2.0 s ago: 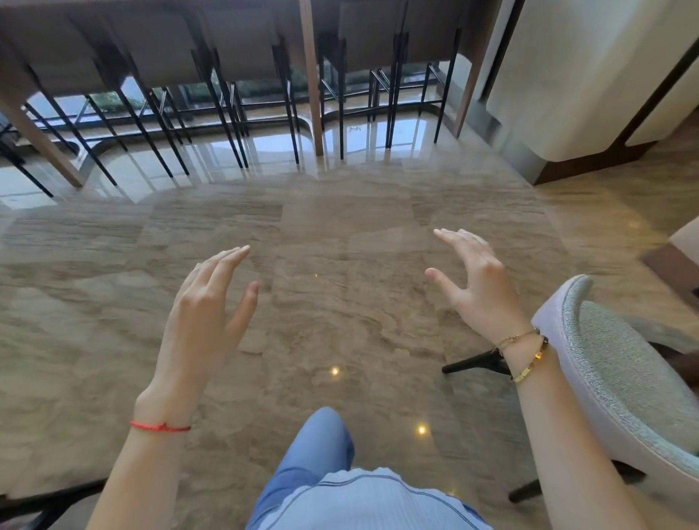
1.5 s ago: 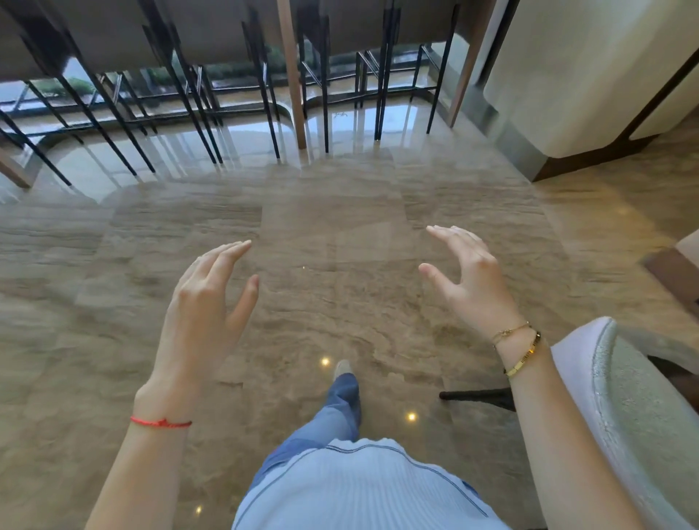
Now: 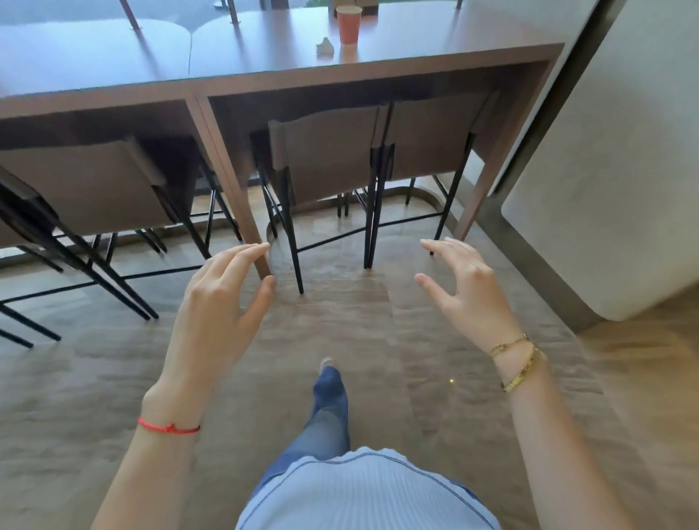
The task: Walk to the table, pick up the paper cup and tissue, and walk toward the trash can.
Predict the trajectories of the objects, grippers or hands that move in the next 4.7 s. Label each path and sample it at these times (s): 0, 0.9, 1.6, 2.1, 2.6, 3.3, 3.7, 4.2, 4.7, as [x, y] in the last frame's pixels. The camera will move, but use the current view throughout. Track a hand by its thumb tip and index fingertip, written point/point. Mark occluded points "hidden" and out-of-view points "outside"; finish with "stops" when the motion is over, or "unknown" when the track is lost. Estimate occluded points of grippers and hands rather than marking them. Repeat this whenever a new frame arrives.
red paper cup: [348, 24] [348, 24] [350, 17] [357, 13] [393, 30] [409, 152] [415, 297] outside hidden
crumpled white tissue: [324, 48] [324, 48] [327, 41] [327, 37] [339, 48] [378, 126] [416, 225] outside hidden
left hand: [268, 280]/[263, 247] [301, 52]/[298, 38] [331, 42]/[325, 30] [325, 36]/[325, 33] [338, 49]/[340, 41] [371, 122]/[380, 118] [405, 219]/[421, 215] outside unknown
right hand: [418, 278]/[424, 244] [370, 48]/[373, 36] [347, 29]/[360, 6] [352, 25]/[363, 7] [383, 45]/[404, 26] [387, 153]/[423, 147] [388, 276]/[431, 299] outside unknown

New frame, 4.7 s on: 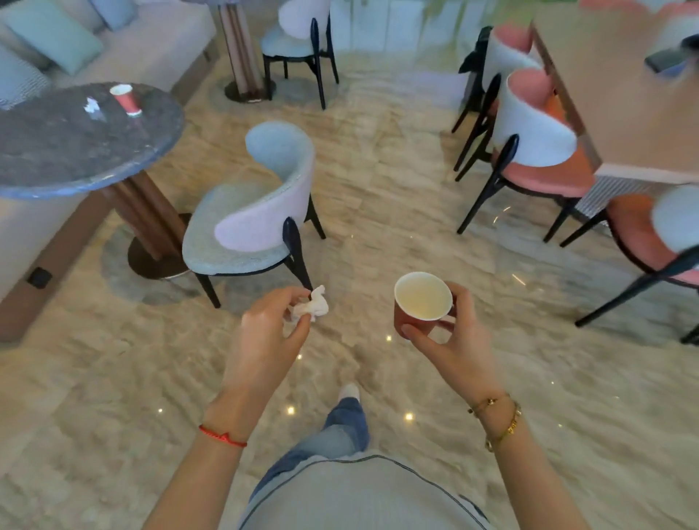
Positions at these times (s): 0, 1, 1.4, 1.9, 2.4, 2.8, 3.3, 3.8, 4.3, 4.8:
red paper cup: [422, 304] [469, 113] [464, 86] [470, 42] [477, 32] [487, 16] [496, 13] [510, 19] [514, 34] [497, 53]
crumpled white tissue: [311, 305] [422, 61] [428, 32] outside outside outside outside outside outside hidden
left hand: [308, 320]/[311, 299] [415, 77]/[418, 67] [422, 47]/[424, 38] outside outside outside outside outside outside outside
right hand: [402, 328]/[436, 286] [463, 78]/[482, 61] [461, 46]/[477, 30] outside outside outside outside outside outside outside

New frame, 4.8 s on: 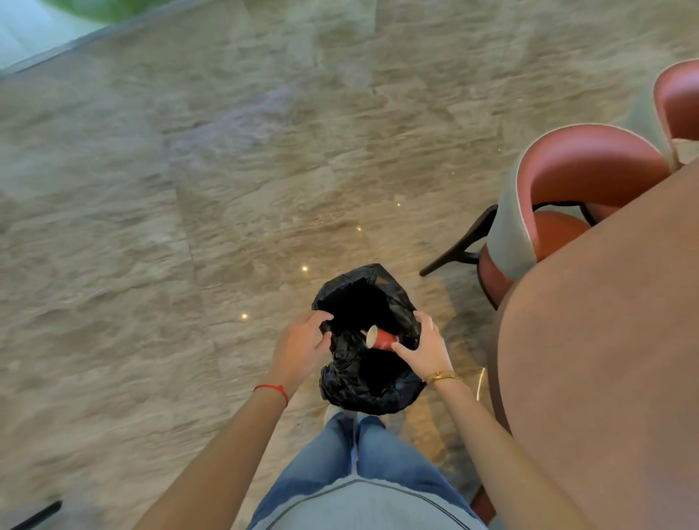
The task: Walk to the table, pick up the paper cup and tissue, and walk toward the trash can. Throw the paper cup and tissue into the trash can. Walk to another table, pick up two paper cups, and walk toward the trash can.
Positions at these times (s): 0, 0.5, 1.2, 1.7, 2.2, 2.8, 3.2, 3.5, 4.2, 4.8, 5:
red paper cup: [381, 339] [373, 353] [373, 353] hidden hidden hidden hidden hidden hidden hidden hidden
left hand: [328, 330]/[332, 316] [315, 335]/[319, 319] [324, 422]/[339, 402] outside outside unknown
right hand: [392, 344]/[415, 312] [423, 347]/[431, 320] outside/[488, 528] outside unknown

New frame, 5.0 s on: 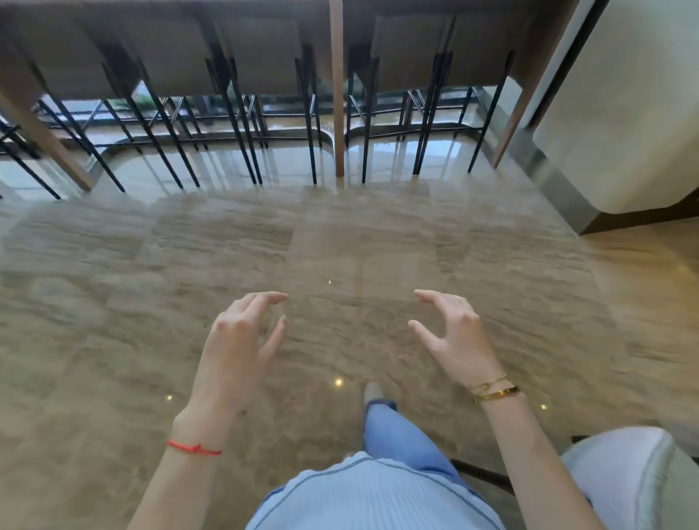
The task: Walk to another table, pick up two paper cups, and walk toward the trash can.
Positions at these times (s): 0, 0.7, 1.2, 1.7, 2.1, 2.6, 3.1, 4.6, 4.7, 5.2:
left hand: [282, 324]/[284, 302] [293, 120]/[293, 108] [274, 73]/[274, 65] [240, 28]/[239, 21] [214, 6]/[212, 1] outside outside outside outside outside
right hand: [412, 324]/[416, 296] [367, 122]/[368, 108] [333, 75]/[334, 65] [288, 30]/[289, 23] [257, 7]/outside outside outside outside outside outside

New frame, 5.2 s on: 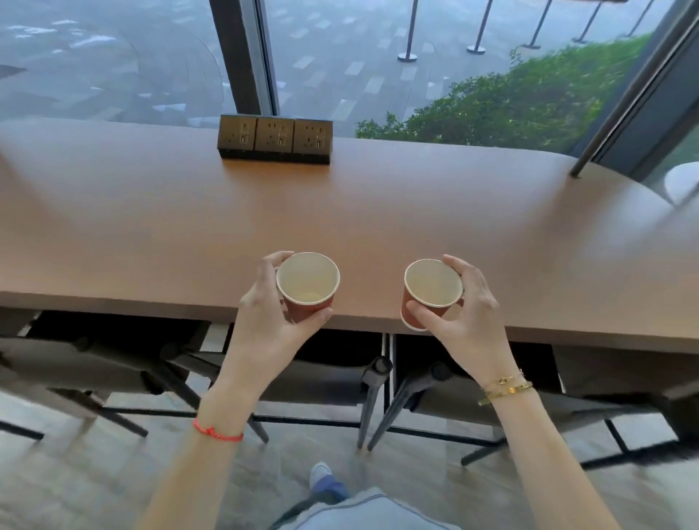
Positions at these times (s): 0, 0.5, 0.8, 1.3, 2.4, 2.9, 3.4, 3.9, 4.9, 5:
red paper cup: [430, 293] [545, 446] outside outside hidden hidden hidden hidden hidden hidden
red paper cup: [308, 286] [393, 393] [434, 476] outside hidden hidden hidden hidden hidden hidden
left hand: [333, 317]/[296, 259] [417, 447]/[398, 368] outside/[453, 458] outside unknown
right hand: [409, 307]/[441, 259] [518, 469]/[577, 420] outside unknown

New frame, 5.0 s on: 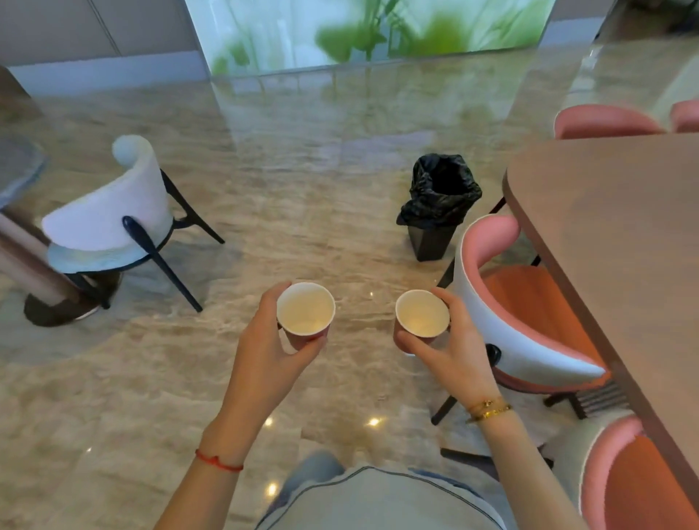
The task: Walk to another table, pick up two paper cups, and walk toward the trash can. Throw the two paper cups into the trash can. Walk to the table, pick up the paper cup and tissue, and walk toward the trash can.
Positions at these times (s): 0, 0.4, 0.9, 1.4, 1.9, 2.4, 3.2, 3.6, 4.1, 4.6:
red paper cup: [421, 320] [405, 219] [417, 125] [450, 96] [471, 103] [453, 113] hidden hidden hidden hidden
red paper cup: [306, 315] [329, 193] [361, 98] [413, 82] [447, 91] [451, 107] hidden hidden hidden hidden
left hand: [331, 338]/[298, 285] [345, 210]/[325, 174] [367, 111]/[359, 83] [416, 91]/[413, 71] [449, 97]/[449, 84] [453, 104]/[461, 97] [452, 72]/[460, 73] [455, 82]/[464, 83] [443, 108]/[456, 110] [423, 158]/[434, 163]
right hand: [399, 334]/[427, 290] [390, 223]/[413, 197] [404, 126]/[428, 109] [439, 98]/[459, 86] [461, 101]/[481, 96] [467, 108]/[482, 111] [471, 91]/[483, 92] [459, 102]/[473, 103] [415, 141]/[428, 145] [366, 189]/[372, 199]

